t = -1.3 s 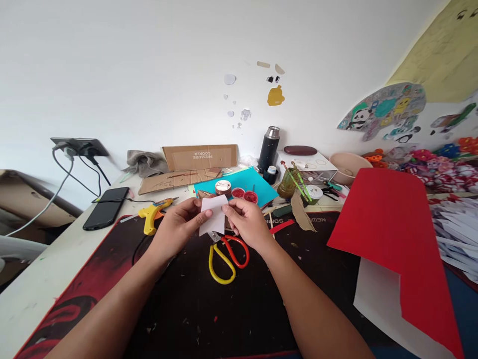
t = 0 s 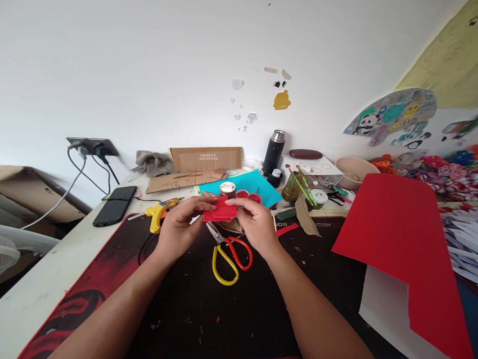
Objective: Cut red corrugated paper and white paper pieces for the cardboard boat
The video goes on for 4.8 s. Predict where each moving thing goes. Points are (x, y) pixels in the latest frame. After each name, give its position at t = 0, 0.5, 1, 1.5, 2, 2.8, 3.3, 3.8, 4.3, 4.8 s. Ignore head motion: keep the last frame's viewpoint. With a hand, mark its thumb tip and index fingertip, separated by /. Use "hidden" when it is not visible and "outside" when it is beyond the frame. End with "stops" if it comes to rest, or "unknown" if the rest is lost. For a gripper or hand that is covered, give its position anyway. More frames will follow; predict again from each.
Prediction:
small red corrugated paper cutout: (226, 206) (220, 204) (220, 206) (227, 203) (221, 205) (217, 208) (218, 207) (237, 197) (238, 197) (235, 199)
red rectangular paper piece with white back: (214, 212) (207, 208) (209, 211) (208, 208) (210, 215) (206, 214) (204, 213) (190, 199) (184, 196) (186, 197)
left hand: (211, 210)/(215, 211) (202, 209)/(208, 208) (200, 211)/(212, 213) (198, 206)/(210, 207) (209, 206)/(211, 213) (204, 203)/(203, 211) (207, 201)/(206, 209) (186, 190)/(192, 194) (178, 186)/(184, 193) (181, 187)/(187, 194)
right hand: (234, 207)/(224, 203) (229, 204)/(224, 198) (226, 204)/(227, 210) (233, 199)/(238, 210) (227, 203)/(232, 214) (224, 207)/(228, 217) (227, 205)/(231, 215) (243, 197)/(248, 210) (243, 196)/(251, 210) (242, 199)/(248, 214)

